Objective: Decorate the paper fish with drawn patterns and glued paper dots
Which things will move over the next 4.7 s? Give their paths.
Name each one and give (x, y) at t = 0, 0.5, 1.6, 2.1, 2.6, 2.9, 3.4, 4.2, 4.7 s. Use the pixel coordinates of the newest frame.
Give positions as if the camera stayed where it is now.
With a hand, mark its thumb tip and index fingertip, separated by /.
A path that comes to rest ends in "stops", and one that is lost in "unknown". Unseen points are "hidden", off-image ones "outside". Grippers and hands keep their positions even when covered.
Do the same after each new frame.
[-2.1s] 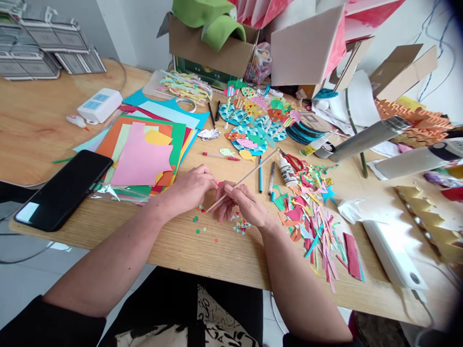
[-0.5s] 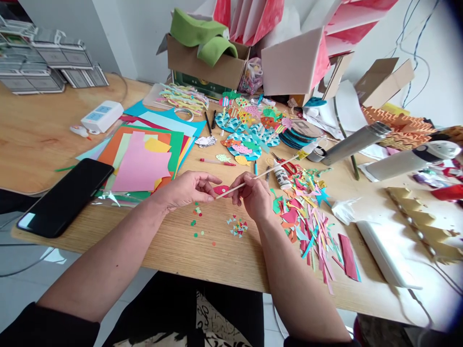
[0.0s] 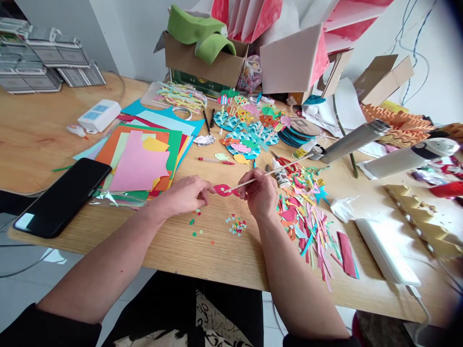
long thin wooden stick: (266, 173) (266, 174) (231, 185) (231, 184) (242, 179) (232, 184) (231, 184) (229, 184) (233, 183)
right hand: (253, 172)/(245, 185) (253, 172)/(246, 184) (222, 196)/(226, 214) (221, 195)/(226, 210) (230, 188)/(231, 202) (222, 194)/(224, 208) (221, 194)/(224, 207) (219, 194)/(220, 206) (217, 191)/(217, 208)

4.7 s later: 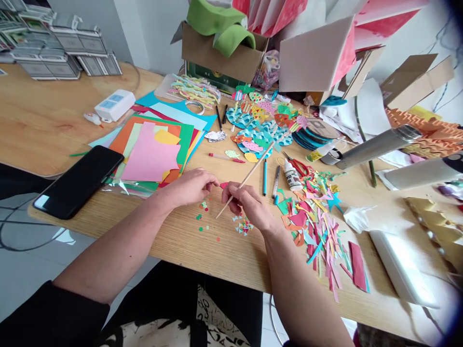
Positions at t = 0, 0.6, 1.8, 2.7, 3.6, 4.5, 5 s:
long thin wooden stick: (245, 180) (229, 201) (273, 168) (270, 170) (269, 171) (279, 173) (259, 177)
left hand: (204, 189)/(218, 190) (206, 185)/(219, 186) (211, 190)/(229, 192) (210, 190)/(230, 191) (210, 190)/(226, 192) (210, 191)/(226, 192) (209, 179)/(228, 178)
right hand: (228, 188)/(226, 205) (206, 215)/(207, 230) (247, 169)/(239, 179) (244, 172)/(237, 181) (245, 169)/(239, 181) (260, 165)/(251, 177) (243, 179)/(239, 192)

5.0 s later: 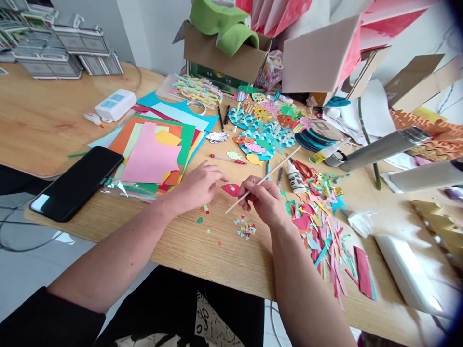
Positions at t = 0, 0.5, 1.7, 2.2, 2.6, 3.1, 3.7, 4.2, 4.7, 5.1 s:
long thin wooden stick: (263, 180) (300, 179) (278, 188) (310, 190) (304, 188) (311, 186) (312, 186) (271, 191) (287, 195) (289, 187)
left hand: (210, 181)/(229, 181) (211, 167)/(224, 154) (207, 155)/(215, 138) (205, 155)/(213, 137) (213, 173)/(233, 158) (215, 188)/(243, 170) (215, 189)/(244, 170) (214, 179)/(237, 158) (215, 166)/(225, 144) (218, 169)/(229, 148)
right hand: (245, 183)/(241, 196) (279, 176)/(271, 186) (240, 191)/(232, 196) (271, 186)/(263, 193) (267, 184)/(258, 191) (279, 179)/(270, 185) (281, 178)/(271, 184) (237, 195)/(231, 204) (249, 191)/(241, 199) (250, 193)/(245, 203)

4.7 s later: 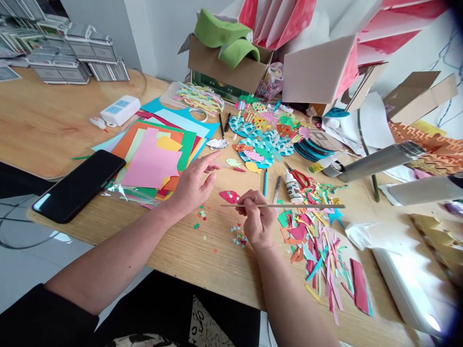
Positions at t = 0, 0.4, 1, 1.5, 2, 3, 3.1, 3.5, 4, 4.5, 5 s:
long thin wooden stick: (282, 205) (284, 198) (328, 202) (294, 213) (297, 222) (250, 209) (249, 208) (252, 212) (247, 215) (243, 215) (285, 197)
left hand: (213, 174)/(223, 153) (216, 177)/(227, 157) (216, 179)/(229, 160) (217, 188)/(236, 173) (211, 182)/(231, 165) (208, 177)/(223, 157) (207, 173)/(220, 152) (206, 173)/(220, 151) (207, 174)/(221, 153) (207, 175)/(221, 154) (210, 184)/(228, 167)
right hand: (246, 200)/(237, 207) (247, 201)/(241, 211) (274, 195)/(263, 204) (260, 207)/(251, 215) (256, 206)/(245, 211) (220, 205)/(216, 211) (218, 205)/(214, 211) (220, 209)/(216, 216) (213, 218)/(213, 230) (211, 218)/(210, 232) (259, 187)/(249, 197)

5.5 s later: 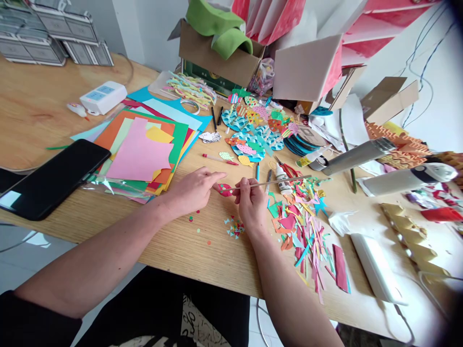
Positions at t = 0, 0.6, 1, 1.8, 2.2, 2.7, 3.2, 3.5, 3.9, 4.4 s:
long thin wooden stick: (279, 182) (272, 181) (268, 181) (263, 181) (264, 181) (276, 183) (287, 186) (289, 186) (289, 186) (300, 195)
left hand: (205, 185)/(226, 174) (206, 186)/(227, 177) (208, 189)/(231, 183) (205, 191)/(229, 181) (207, 191)/(230, 181) (207, 191)/(232, 181) (209, 189)/(234, 177) (210, 190)/(235, 177) (210, 190)/(236, 179) (206, 174)/(227, 156)
right hand: (244, 178)/(236, 189) (242, 178)/(234, 189) (243, 177)/(236, 189) (249, 174)/(239, 186) (248, 173)/(238, 187) (270, 172)/(254, 182) (278, 172)/(260, 183) (280, 172)/(261, 183) (282, 172)/(263, 183) (271, 187)/(262, 197)

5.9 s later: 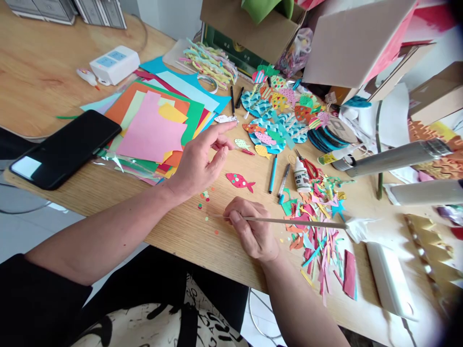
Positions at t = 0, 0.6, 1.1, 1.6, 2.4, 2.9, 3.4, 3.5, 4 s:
long thin wooden stick: (282, 222) (287, 214) (318, 217) (316, 212) (310, 207) (314, 206) (297, 206) (291, 206) (311, 213)
left hand: (224, 148)/(241, 125) (225, 146)/(240, 123) (231, 155)/(243, 138) (238, 189)/(248, 179) (228, 190)/(245, 180) (224, 178)/(238, 170) (216, 178)/(230, 169) (214, 177)/(228, 170) (211, 172)/(227, 171)
right hand: (232, 213)/(227, 223) (241, 199)/(232, 203) (272, 199)/(256, 206) (271, 194)/(257, 199) (272, 192)/(258, 198) (277, 189)/(263, 196) (254, 193)/(241, 200) (247, 195)/(237, 202) (263, 198)/(250, 206)

